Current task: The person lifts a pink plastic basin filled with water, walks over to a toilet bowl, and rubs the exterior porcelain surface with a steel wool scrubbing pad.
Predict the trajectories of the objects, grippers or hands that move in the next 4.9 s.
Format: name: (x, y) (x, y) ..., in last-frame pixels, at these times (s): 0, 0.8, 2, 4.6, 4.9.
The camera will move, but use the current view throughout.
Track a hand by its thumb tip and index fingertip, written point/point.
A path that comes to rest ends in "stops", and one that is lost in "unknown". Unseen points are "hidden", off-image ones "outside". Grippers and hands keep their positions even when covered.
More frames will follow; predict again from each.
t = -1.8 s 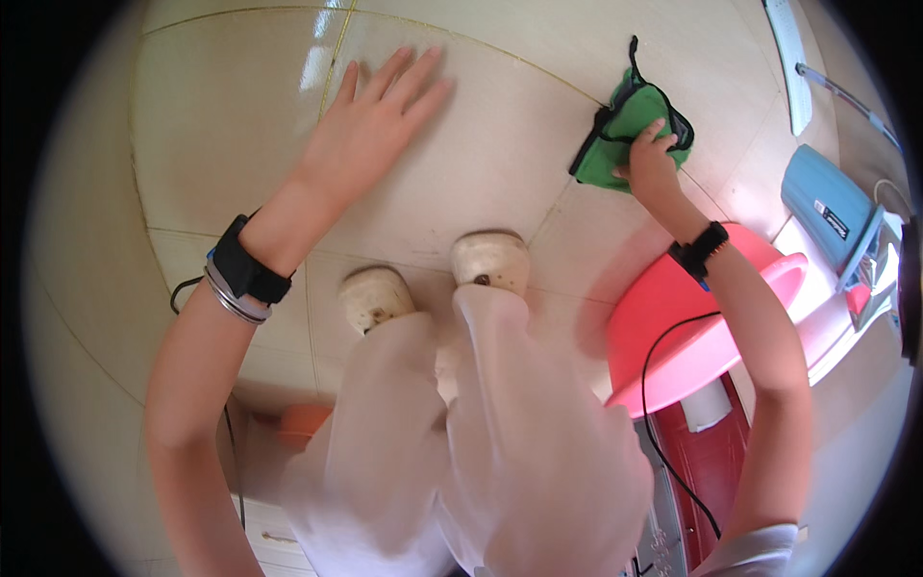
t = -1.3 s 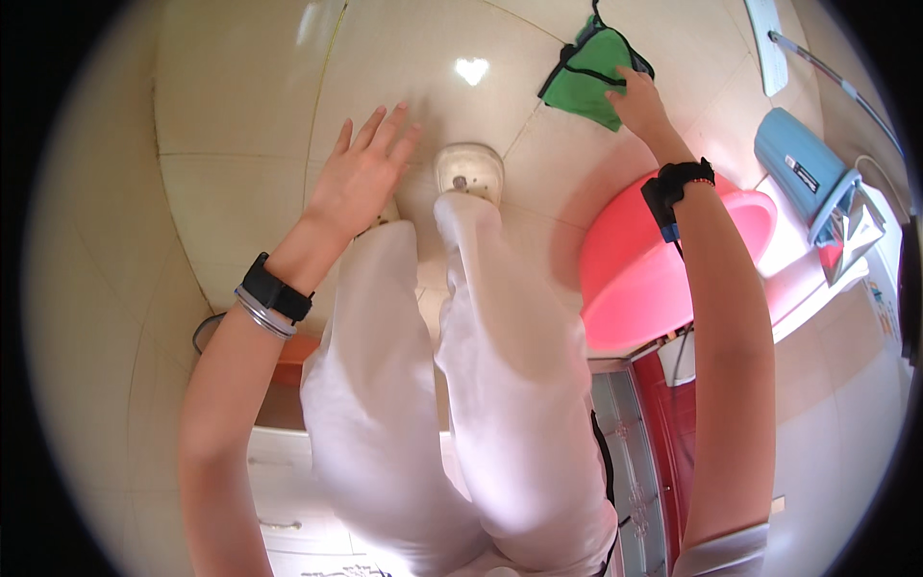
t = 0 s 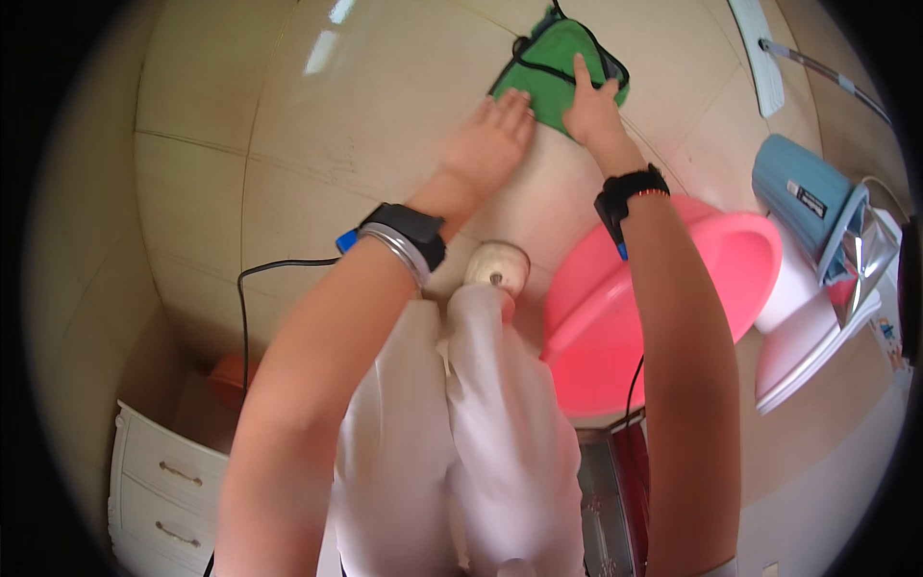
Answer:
green cloth with black trim: (560, 72) (476, 140) (236, 197) (279, 330) (279, 330)
left hand: (515, 146)/(539, 112) (409, 199)/(420, 164) (234, 266)/(213, 247) unknown
right hand: (573, 111)/(583, 64) (434, 169)/(484, 144) (228, 238)/(212, 207) unknown

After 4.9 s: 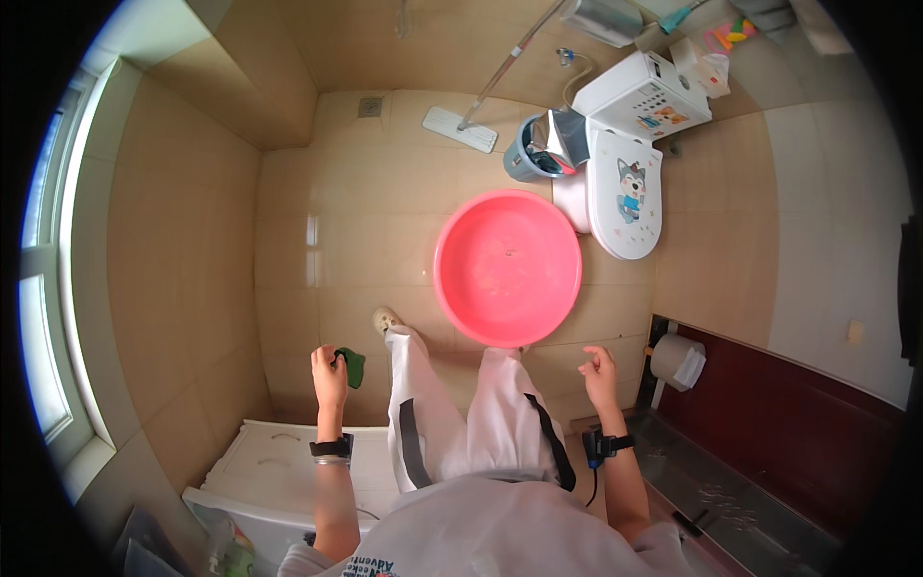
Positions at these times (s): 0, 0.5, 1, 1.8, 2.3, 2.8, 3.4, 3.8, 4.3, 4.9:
large pink plastic basin: (508, 268) (508, 268) (508, 268) (509, 263) (506, 265) (495, 268) (448, 270) (383, 267) (353, 255) (355, 256)
left hand: (339, 358)/(330, 349) (499, 366)/(493, 358) (470, 335)/(465, 329) (461, 273)/(445, 271) (454, 269)/(448, 279) (438, 273)/(434, 283) (379, 269)/(375, 282) (305, 275)/(303, 288) (284, 282)/(284, 296) (296, 286)/(297, 297)
right hand: (588, 363)/(585, 351) (668, 368)/(668, 358) (644, 338)/(641, 330) (578, 259)/(582, 259) (577, 257)/(575, 262) (571, 260)/(568, 263) (541, 256)/(535, 259) (471, 234)/(469, 240) (409, 199)/(411, 207) (404, 203)/(407, 211)

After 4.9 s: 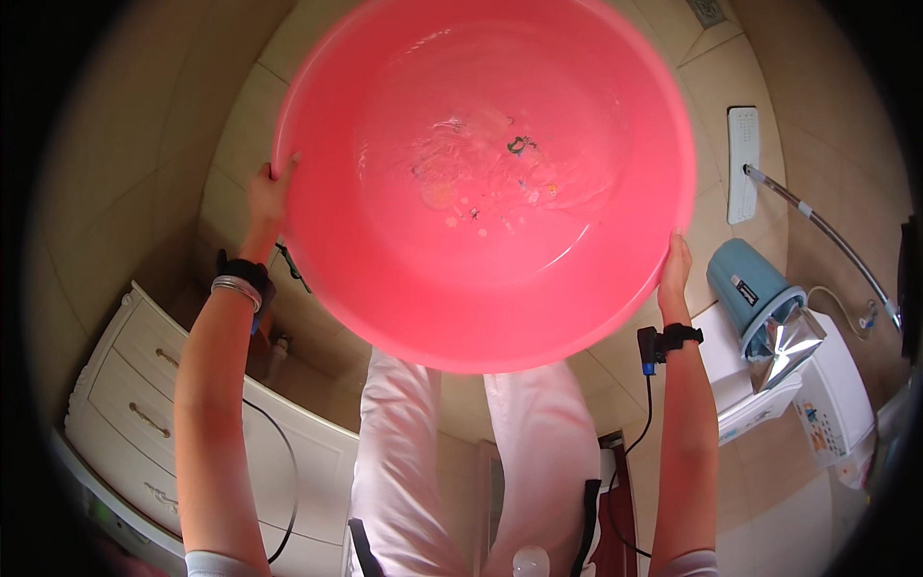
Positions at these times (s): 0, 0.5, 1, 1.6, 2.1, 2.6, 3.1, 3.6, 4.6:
large pink plastic basin: (483, 170) (484, 141) (480, 99) (496, 98) (501, 86) (478, 23) (462, 5) (496, 51) (593, 73)
left hand: (297, 154)/(288, 174) (293, 141)/(294, 164) (302, 113)/(295, 126) (350, 222)/(330, 214) (338, 227)/(312, 207) (304, 162)/(280, 149) (284, 113)/(259, 104) (328, 163)/(289, 136) (428, 126)/(383, 80)
right hand: (682, 228)/(663, 234) (680, 192)/(669, 200) (684, 160)/(676, 165) (566, 260)/(569, 266) (582, 277)/(583, 276) (602, 217)/(601, 215) (570, 181)/(572, 195) (577, 227)/(578, 235) (641, 251)/(632, 259)

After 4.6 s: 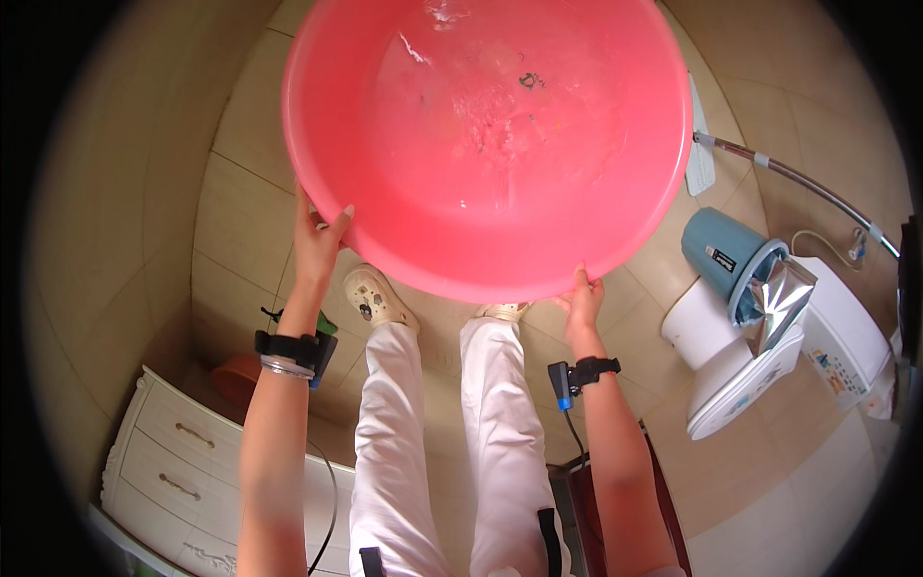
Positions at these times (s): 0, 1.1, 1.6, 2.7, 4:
large pink plastic basin: (487, 113) (539, 88) (544, 100) (460, 103) (357, 141)
left hand: (349, 210)/(307, 176) (417, 156)/(385, 136) (421, 167)/(399, 157) (342, 249)/(330, 246) (263, 225)/(256, 225)
right hand: (583, 263)/(579, 271) (634, 204)/(631, 215) (631, 217)/(620, 223) (564, 258)/(591, 241) (459, 217)/(491, 208)

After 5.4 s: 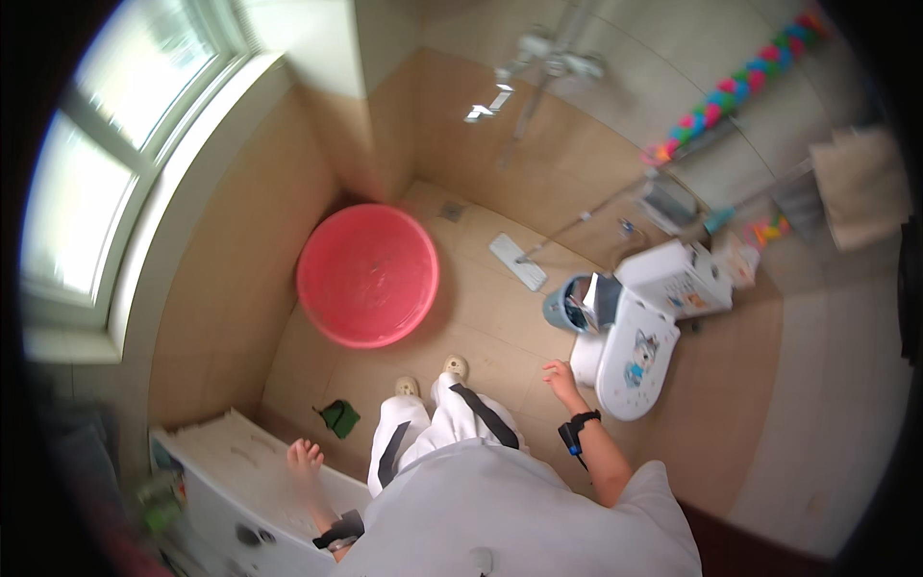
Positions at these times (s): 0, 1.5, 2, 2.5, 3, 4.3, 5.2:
left hand: (298, 455)/(302, 452) (433, 426)/(431, 428) (465, 454)/(463, 454) (433, 423)/(431, 424) (427, 403)/(426, 405) outside outside
right hand: (538, 373)/(532, 366) (599, 481)/(593, 474) (639, 443)/(636, 438) (640, 407)/(636, 406) (627, 434)/(623, 430) (610, 434)/(602, 433) outside

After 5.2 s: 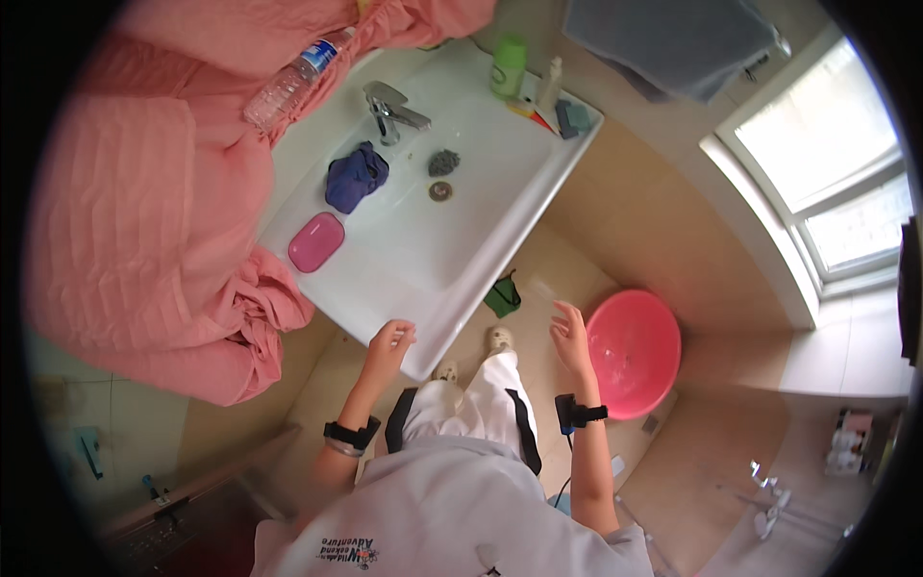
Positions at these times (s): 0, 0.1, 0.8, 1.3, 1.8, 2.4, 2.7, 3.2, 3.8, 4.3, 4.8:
steel wool scrubbing pad: (443, 163) (443, 163) (448, 171) (453, 165) (484, 165) (472, 158) (465, 158) (478, 158) (462, 165) (484, 162) (500, 211)
chrome faucet lever: (385, 98) (385, 98) (385, 98) (385, 98) (391, 102) (391, 94) (401, 84) (401, 84) (401, 84) (400, 110) (404, 113)
left hand: (407, 339)/(408, 335) (398, 322)/(398, 319) (386, 325)/(386, 325) (398, 258)/(396, 256) (418, 108)/(407, 86) (411, 102)/(403, 89) (417, 116)/(399, 104) (447, 150)/(450, 149) (419, 117)/(409, 105) (425, 131)/(421, 106) (445, 286)/(444, 276)
right hand: (548, 326)/(551, 301) (527, 262)/(523, 239) (458, 168)/(452, 153) (455, 158)/(450, 144) (486, 146)/(483, 141) (472, 139)/(470, 138) (464, 138)/(459, 137) (480, 138)/(472, 139) (467, 142)/(459, 146) (481, 146)/(477, 148) (514, 214)/(501, 212)

